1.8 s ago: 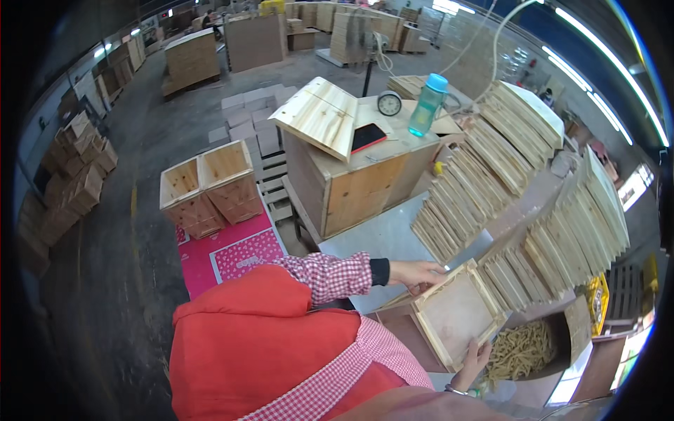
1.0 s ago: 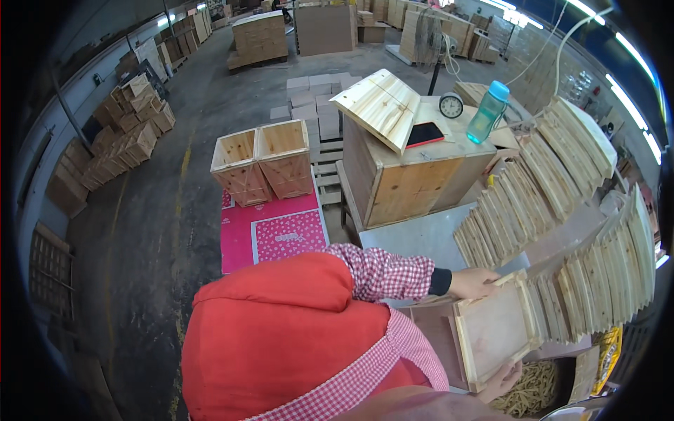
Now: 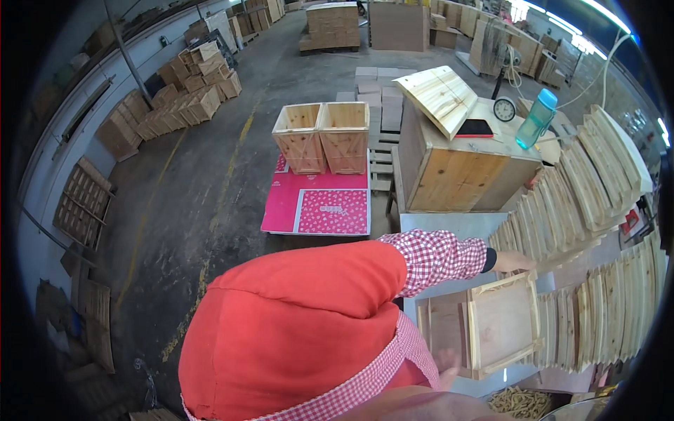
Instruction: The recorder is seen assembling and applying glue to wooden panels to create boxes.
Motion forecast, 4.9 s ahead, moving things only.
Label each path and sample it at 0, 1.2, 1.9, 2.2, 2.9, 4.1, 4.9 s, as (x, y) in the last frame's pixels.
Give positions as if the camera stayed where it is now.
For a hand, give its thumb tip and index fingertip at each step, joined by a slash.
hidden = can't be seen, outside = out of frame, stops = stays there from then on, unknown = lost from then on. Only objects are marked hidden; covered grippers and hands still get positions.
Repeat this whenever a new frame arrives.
tapered wooden box: (487, 326) (491, 325) (480, 319) (471, 297) (481, 292) (496, 347) (495, 319)
left hand: (537, 266)/(524, 277) (506, 292)/(505, 293) (509, 266)/(506, 275) (464, 261)/(458, 271) (455, 238)/(457, 237) (525, 274)/(520, 303) (436, 370)/(487, 383)
right hand: (453, 366)/(444, 358) (504, 370)/(508, 365) (504, 368)/(520, 361) (471, 364)/(459, 364) (468, 356)/(464, 357) outside/(475, 399) (455, 385)/(465, 379)

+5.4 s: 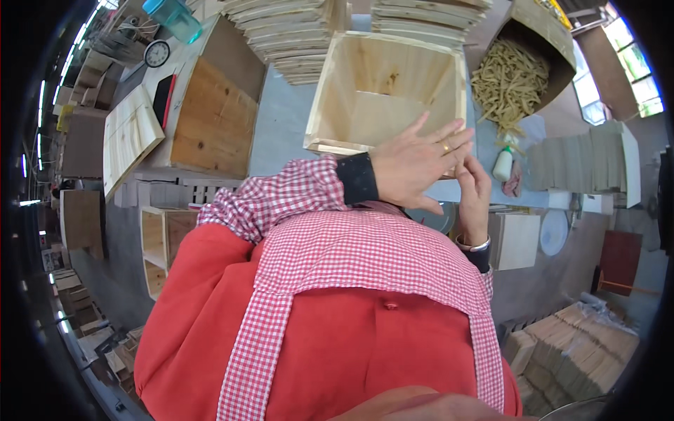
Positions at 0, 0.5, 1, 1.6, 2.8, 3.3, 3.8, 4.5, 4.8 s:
tapered wooden box: (388, 97) (379, 95) (379, 97) (395, 111) (393, 111) (384, 122) (418, 121) (416, 127) (403, 124)
left hand: (437, 195)/(467, 141) (476, 141)/(462, 129) (468, 109)/(466, 105) (347, 28)/(349, 29) (377, 107)/(380, 112) (356, 166)/(363, 167) (362, 141)/(372, 142) (359, 141)/(366, 144) (352, 143)/(358, 145)
right hand: (461, 161)/(455, 148) (451, 53)/(447, 60) (449, 52)/(448, 64) (457, 48)/(456, 50) (400, 130)/(377, 119) (418, 134)/(417, 120) (463, 140)/(469, 138) (449, 138)/(459, 134) (394, 123)/(407, 122)

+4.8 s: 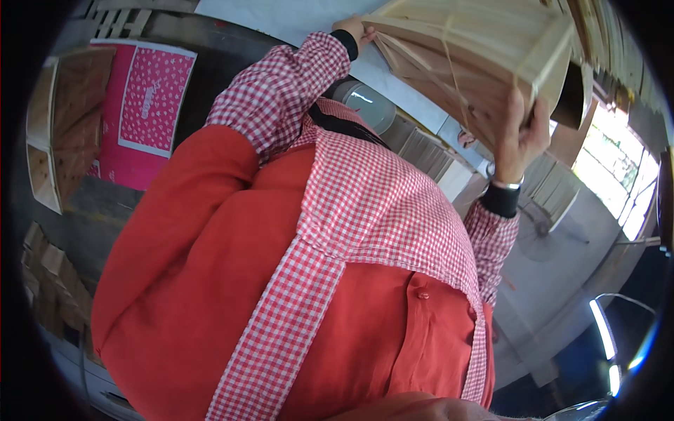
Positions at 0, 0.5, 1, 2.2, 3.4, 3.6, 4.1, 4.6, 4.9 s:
tapered wooden box: (474, 63) (559, 192) (528, 86) (112, 210) (94, 185) (89, 192) (68, 233) stops
left hand: (366, 15)/(369, 20) outside outside (117, 216)/(112, 209) (113, 209)/(110, 207) (111, 212)/(109, 214) (99, 166)/(91, 178) (96, 142)/(71, 141) (160, 138)/(124, 102)
right hand: (519, 93)/(520, 97) (569, 130)/(581, 119) (523, 120)/(514, 101) (136, 108)/(143, 90) (114, 144)/(113, 124) (108, 146)/(107, 128) (98, 164)/(113, 160) (103, 127)/(129, 127) (152, 112)/(195, 126)

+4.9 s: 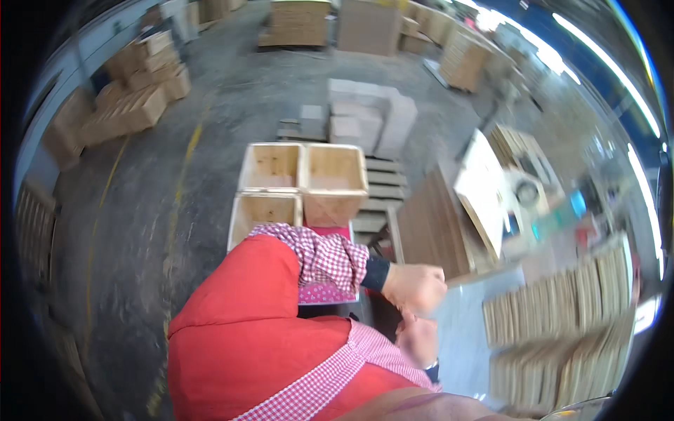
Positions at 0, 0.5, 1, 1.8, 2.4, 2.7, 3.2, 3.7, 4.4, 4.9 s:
bunch of grooved wooden panels: hidden hidden (631, 337) hidden hidden (504, 346) (423, 368) (417, 361) (411, 364) (407, 368)
left hand: (411, 328)/(413, 303) (471, 401)/(487, 391) unknown
right hand: (410, 317)/(400, 335) (479, 383)/(466, 386) (379, 418)/(374, 418) (332, 353)/(332, 353) (331, 387)/(335, 385) (372, 415)/(369, 414) (438, 416)/(443, 415) (458, 375)/(466, 375) outside outside

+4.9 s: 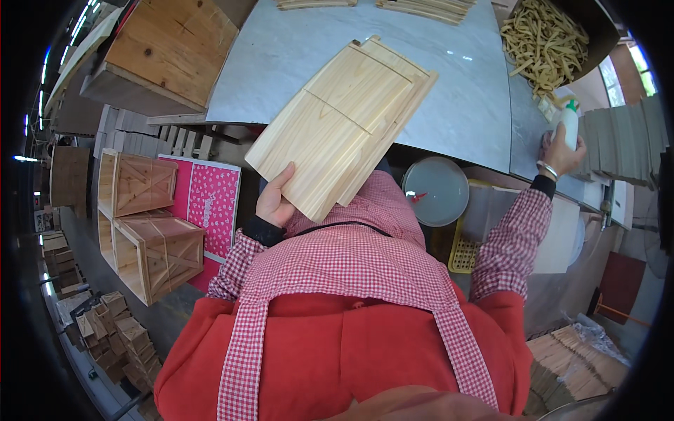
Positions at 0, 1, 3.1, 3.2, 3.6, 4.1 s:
bunch of grooved wooden panels: (340, 135) (349, 150) (349, 150) (349, 150) (349, 150) (336, 119)
white glue bottle with green nozzle: (568, 126) (437, 63) (528, 173) (527, 156) (506, 116) (419, 49)
tan rubber band: (561, 101) (391, 27) (500, 59) hidden hidden hidden
right hand: (557, 123)/(573, 134) (447, 71)/(459, 65) (533, 186)/(539, 182) (529, 174)/(536, 163) (509, 128)/(518, 117) (419, 45)/(440, 47)

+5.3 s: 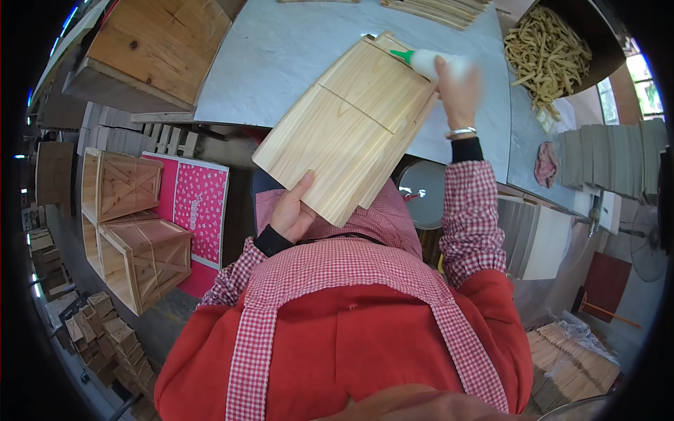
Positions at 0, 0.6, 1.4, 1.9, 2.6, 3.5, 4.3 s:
bunch of grooved wooden panels: (345, 128) (346, 128) (340, 136) (345, 133) (353, 128) (352, 121) (355, 118)
white glue bottle with green nozzle: (437, 65) (446, 70) (367, 84) (435, 137) (481, 123) (452, 130) (397, 195)
left hand: (308, 175)/(315, 168) (310, 175)/(316, 168) (313, 172)/(319, 166) (312, 171)/(316, 166) (291, 162)/(302, 159) (296, 148)/(305, 143) (299, 137)/(306, 131)
right hand: (438, 61)/(455, 67) (444, 66)/(466, 59) (363, 82)/(389, 73) (433, 136)/(455, 122) (498, 125)/(492, 128) (467, 122)/(466, 126) (407, 189)/(420, 174)

